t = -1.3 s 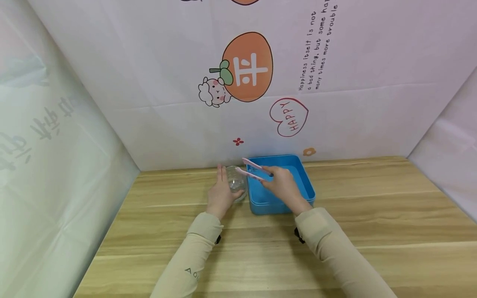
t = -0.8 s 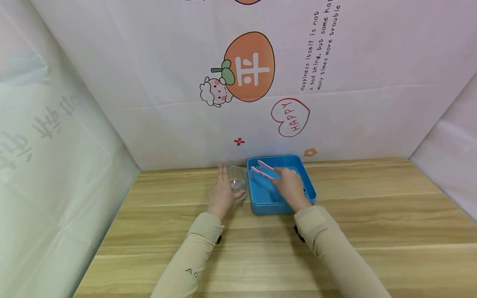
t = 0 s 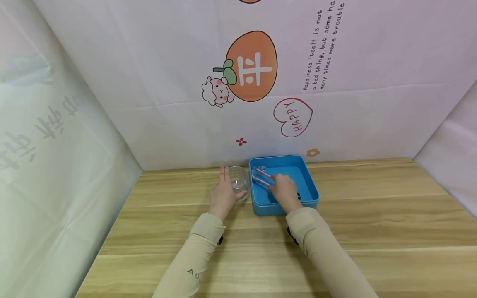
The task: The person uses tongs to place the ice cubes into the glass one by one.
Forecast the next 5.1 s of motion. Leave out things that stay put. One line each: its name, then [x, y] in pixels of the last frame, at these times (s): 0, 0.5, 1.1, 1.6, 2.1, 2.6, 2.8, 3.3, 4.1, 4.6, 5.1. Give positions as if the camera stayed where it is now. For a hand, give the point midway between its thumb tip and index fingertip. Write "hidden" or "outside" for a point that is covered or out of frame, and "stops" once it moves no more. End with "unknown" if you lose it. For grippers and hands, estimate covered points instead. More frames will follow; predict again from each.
pink-tipped tongs: [266, 179] [266, 180] [271, 179] [281, 171] [271, 169] [259, 177] [259, 178] [259, 178] [260, 178] [259, 177] [269, 163]
clear ice cube: [254, 175] [254, 174] [259, 173] [267, 165] [256, 164] [242, 173] [241, 174] [242, 176] hidden hidden hidden
right hand: [275, 182] [274, 182] [279, 180] [291, 174] [280, 172] [268, 180] [267, 181] [267, 182] [267, 182] [267, 180] [278, 166]

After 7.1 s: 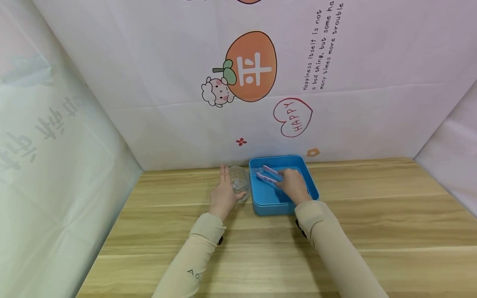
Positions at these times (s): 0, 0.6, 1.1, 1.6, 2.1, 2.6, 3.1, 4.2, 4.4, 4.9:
pink-tipped tongs: [274, 177] [271, 176] [271, 177] [273, 177] [277, 172] [269, 167] [255, 176] [256, 176] [258, 169] [269, 170]
clear ice cube: [262, 170] [262, 170] [260, 171] [261, 173] [264, 167] [254, 161] [239, 173] hidden hidden hidden
right hand: [282, 178] [279, 177] [280, 178] [282, 178] [286, 175] [278, 171] [265, 179] [264, 178] [266, 172] [278, 173]

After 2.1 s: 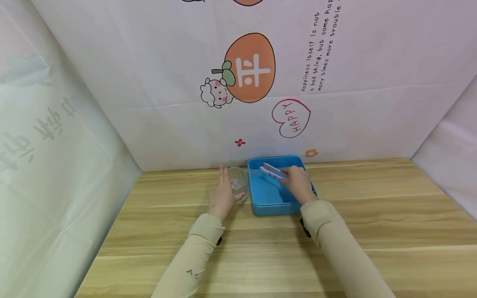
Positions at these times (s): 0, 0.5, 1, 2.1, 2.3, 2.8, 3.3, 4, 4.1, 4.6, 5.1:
pink-tipped tongs: [276, 172] [268, 167] [254, 177] [254, 176] [256, 169] [267, 171] [265, 179] [264, 178] [264, 177] [266, 177] [268, 173]
clear ice cube: [263, 167] [253, 162] [238, 173] hidden hidden hidden hidden hidden hidden hidden hidden
right hand: [285, 175] [277, 171] [263, 179] [262, 178] [265, 173] [276, 174] [274, 181] [272, 179] [273, 179] [275, 179] [277, 175]

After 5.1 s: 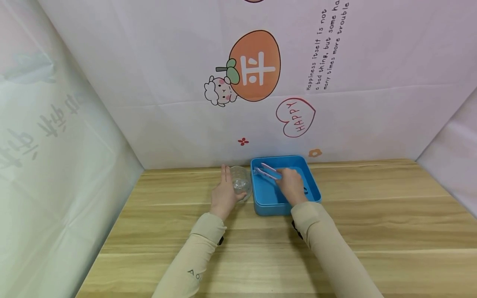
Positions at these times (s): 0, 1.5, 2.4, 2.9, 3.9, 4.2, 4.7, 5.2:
pink-tipped tongs: [271, 173] [273, 175] [277, 167] [260, 174] [258, 177] [260, 171] [272, 169] [271, 174]
clear ice cube: [259, 169] [262, 170] [263, 161] [244, 169] hidden hidden hidden hidden
right hand: [280, 175] [281, 177] [286, 172] [270, 178] [268, 180] [270, 175] [281, 171] [279, 176]

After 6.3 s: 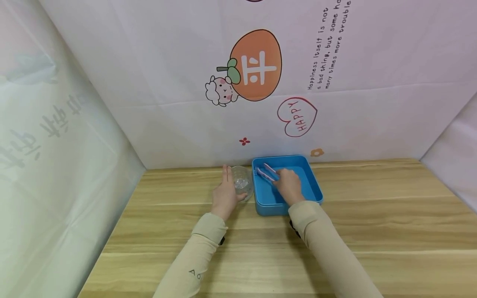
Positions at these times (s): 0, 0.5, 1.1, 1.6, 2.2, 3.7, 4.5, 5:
pink-tipped tongs: [270, 174] [274, 175] [268, 175] [269, 175] [268, 175] [260, 174] [260, 175] [267, 165]
clear ice cube: [260, 170] [260, 170] [260, 170] [257, 172] [257, 172] [243, 171] hidden hidden

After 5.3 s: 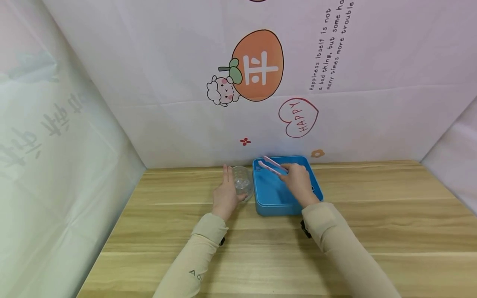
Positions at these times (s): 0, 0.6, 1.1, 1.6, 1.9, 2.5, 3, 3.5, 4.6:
pink-tipped tongs: [276, 167] [270, 174] [267, 173] [267, 174] [270, 175] [281, 171] [278, 167] [263, 176] [261, 180]
clear ice cube: [258, 169] [258, 169] [258, 169] [258, 169] [260, 169] [269, 165] [263, 161] [246, 171] hidden
right hand: [284, 170] [280, 176] [276, 176] [277, 177] [280, 176] [291, 173] [288, 171] [275, 180] [271, 183]

